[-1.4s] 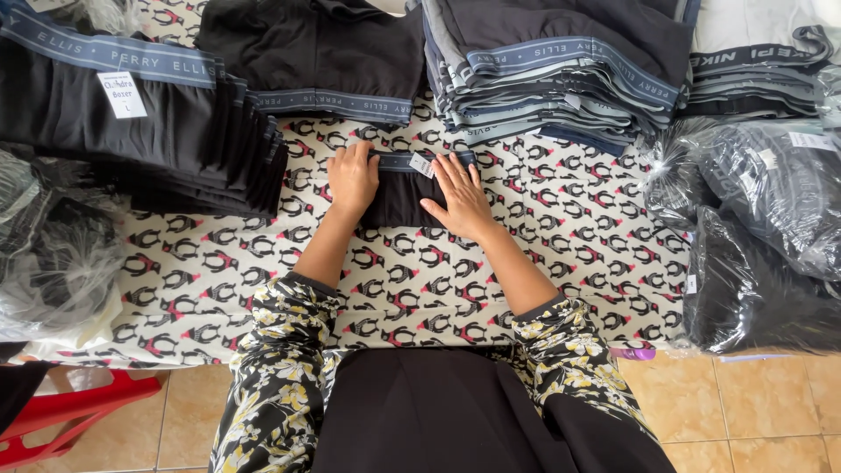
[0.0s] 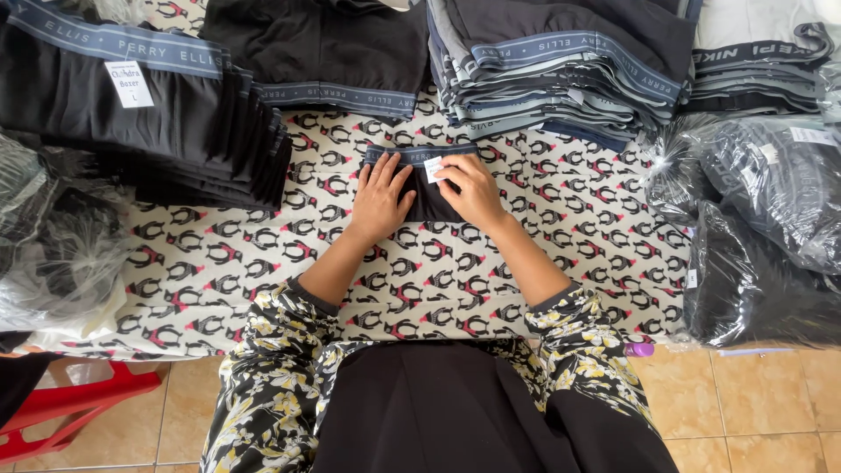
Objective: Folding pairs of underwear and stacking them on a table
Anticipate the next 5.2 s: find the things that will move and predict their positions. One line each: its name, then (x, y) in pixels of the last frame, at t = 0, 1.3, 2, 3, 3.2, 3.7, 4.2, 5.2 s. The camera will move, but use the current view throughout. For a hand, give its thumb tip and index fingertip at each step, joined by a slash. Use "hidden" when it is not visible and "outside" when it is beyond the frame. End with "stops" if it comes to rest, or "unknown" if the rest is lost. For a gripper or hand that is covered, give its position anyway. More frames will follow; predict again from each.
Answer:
left hand: (414, 193)/(410, 168) (426, 203)/(422, 174) (425, 203)/(422, 175) (406, 176)/(397, 155) (399, 162)/(391, 142) (405, 147)/(397, 143) (399, 155)/(388, 157) (410, 210)/(395, 167)
right hand: (442, 180)/(437, 177) (438, 176)/(439, 149) (478, 169)/(486, 154) (430, 202)/(443, 163) (430, 202)/(442, 161) (432, 200)/(444, 160) (436, 202)/(452, 156) (450, 230)/(452, 188)

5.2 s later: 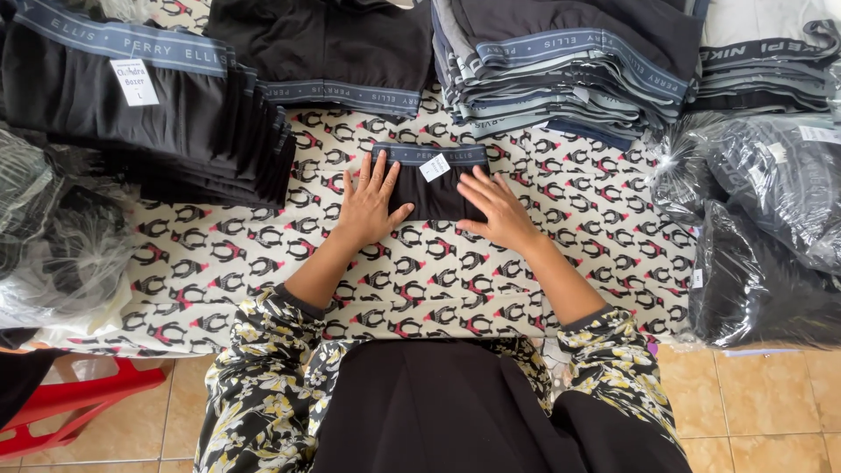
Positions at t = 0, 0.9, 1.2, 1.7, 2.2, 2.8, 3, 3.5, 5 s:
left hand: (413, 207)/(398, 164) (414, 209)/(397, 164) (413, 209)/(397, 165) (412, 210)/(398, 165) (433, 214)/(432, 176) (434, 215)/(430, 177) (434, 215)/(429, 176) (415, 176)/(416, 162) (428, 186)/(415, 154)
right hand: (454, 227)/(455, 185) (425, 186)/(430, 178) (428, 178)/(430, 174) (443, 191)/(439, 189) (440, 191)/(437, 185) (442, 186)/(441, 186) (445, 176)/(441, 158) (442, 181)/(441, 153) (462, 168)/(461, 145)

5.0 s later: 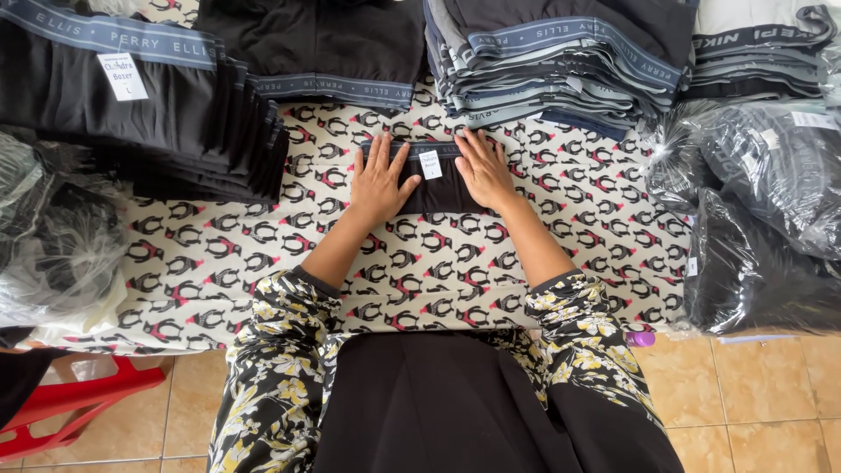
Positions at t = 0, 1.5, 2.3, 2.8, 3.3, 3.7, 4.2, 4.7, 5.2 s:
folded black boxer briefs with blue waistband: (423, 177) (423, 177) (421, 186) (422, 186) (420, 185) (419, 184) (420, 184) (361, 152) (119, 71)
left hand: (421, 178)/(407, 146) (362, 214)/(361, 210) (373, 164)/(364, 161) (376, 161)/(362, 158) (373, 159)/(365, 154) (364, 159)/(355, 149) (362, 174)/(375, 161) (279, 138)/(296, 125) outside
right hand: (456, 160)/(454, 136) (474, 216)/(469, 204) (469, 159)/(480, 155) (458, 157)/(477, 145) (456, 167)/(477, 168) (470, 166)/(482, 150) (477, 168)/(485, 160) (443, 141)/(443, 137) (220, 110)/(202, 64)

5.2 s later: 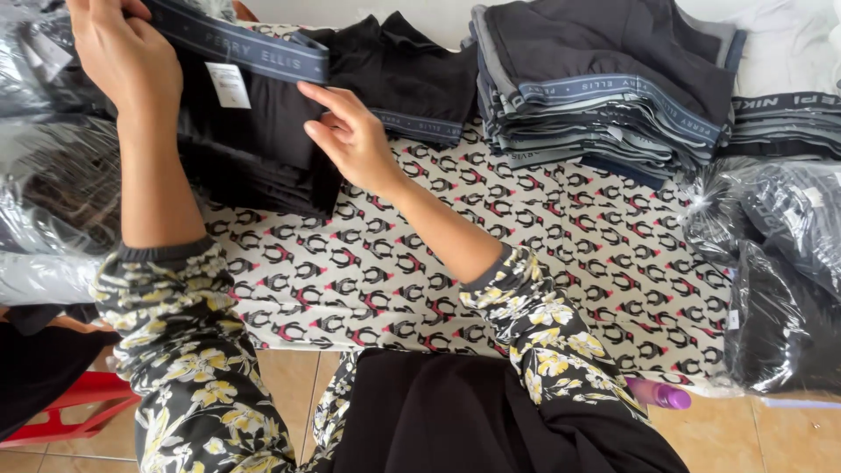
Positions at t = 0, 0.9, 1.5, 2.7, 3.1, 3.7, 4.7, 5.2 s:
folded black boxer briefs with blue waistband: (234, 89) (232, 115) (240, 107) (211, 89) stops
black boxer briefs with blue waistband: (392, 81) (392, 81) (392, 81) (382, 80) (396, 108) (431, 164) (447, 230) (447, 228)
left hand: (117, 34)/(134, 1) (249, 66)/(240, 56) (253, 62)/(233, 37) (415, 187)/(401, 157) (415, 189)/(403, 154) (411, 210)/(421, 202) (419, 298)/(412, 268) (470, 303)/(485, 271)
right hand: (310, 126)/(303, 87) (281, 115)/(276, 78) (303, 128)/(298, 77) (456, 139)/(450, 136) (473, 200)/(467, 198) (538, 235)/(532, 230) (535, 259)/(532, 258) (531, 193)/(545, 189)

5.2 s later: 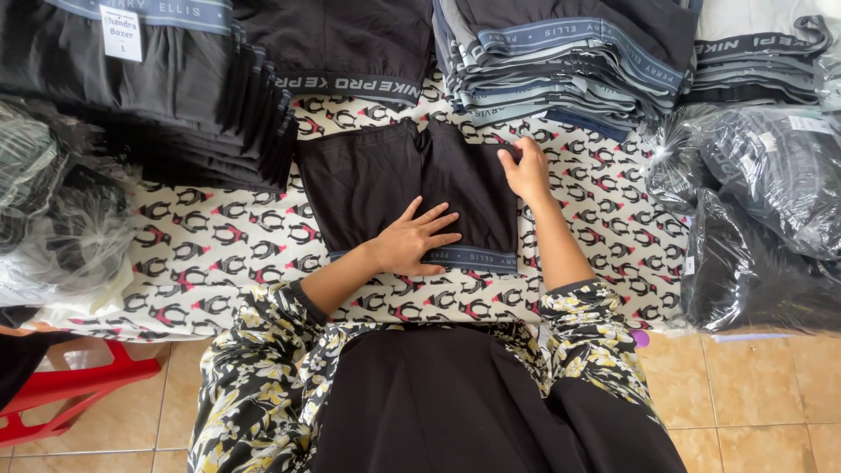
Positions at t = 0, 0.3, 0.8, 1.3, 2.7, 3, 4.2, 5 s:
left hand: (443, 270)/(457, 236) (444, 267)/(459, 238) (444, 266)/(461, 237) (443, 268)/(461, 239) (388, 124)/(377, 119) (386, 130)/(376, 124) (422, 239)/(416, 198) (416, 245)/(429, 208)
right hand: (500, 151)/(514, 147) (532, 151)/(543, 148) (499, 142)/(502, 132) (441, 125)/(445, 115) (419, 200)/(432, 165) (421, 200)/(432, 165) (430, 242)/(429, 207) (489, 189)/(503, 166)

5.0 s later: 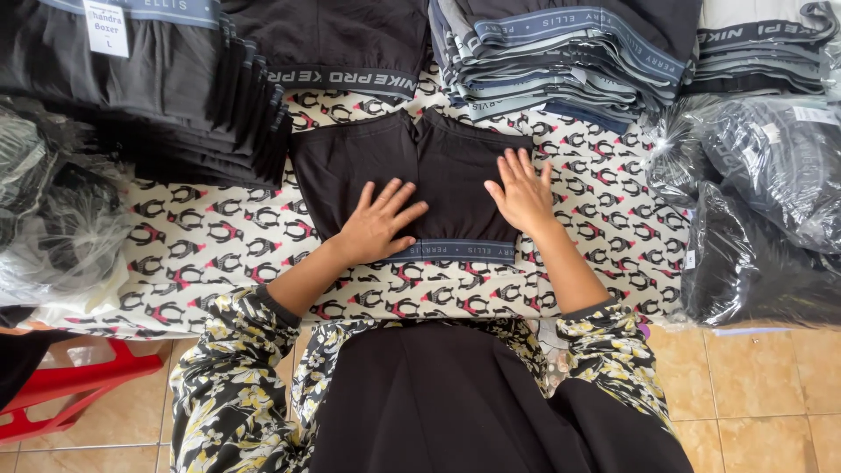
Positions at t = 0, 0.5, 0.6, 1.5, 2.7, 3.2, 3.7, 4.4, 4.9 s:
black boxer briefs with blue waistband: (414, 185) (414, 185) (414, 185) (414, 185) (410, 185) (390, 184) stops
left hand: (412, 242)/(425, 204) (428, 261)/(443, 239) (428, 261)/(444, 238) (483, 260)/(481, 242) (489, 230)/(494, 231) (447, 226)/(452, 225) (443, 243)/(456, 239) (439, 240)/(435, 242) (444, 256)/(458, 241)
right hand: (486, 184)/(499, 161) (443, 160)/(446, 132) (444, 165)/(446, 138) (481, 171)/(475, 149) (508, 134)/(516, 128) (450, 116)/(455, 109) (443, 124)/(434, 116) (424, 130)/(426, 120) (423, 162)/(425, 137)

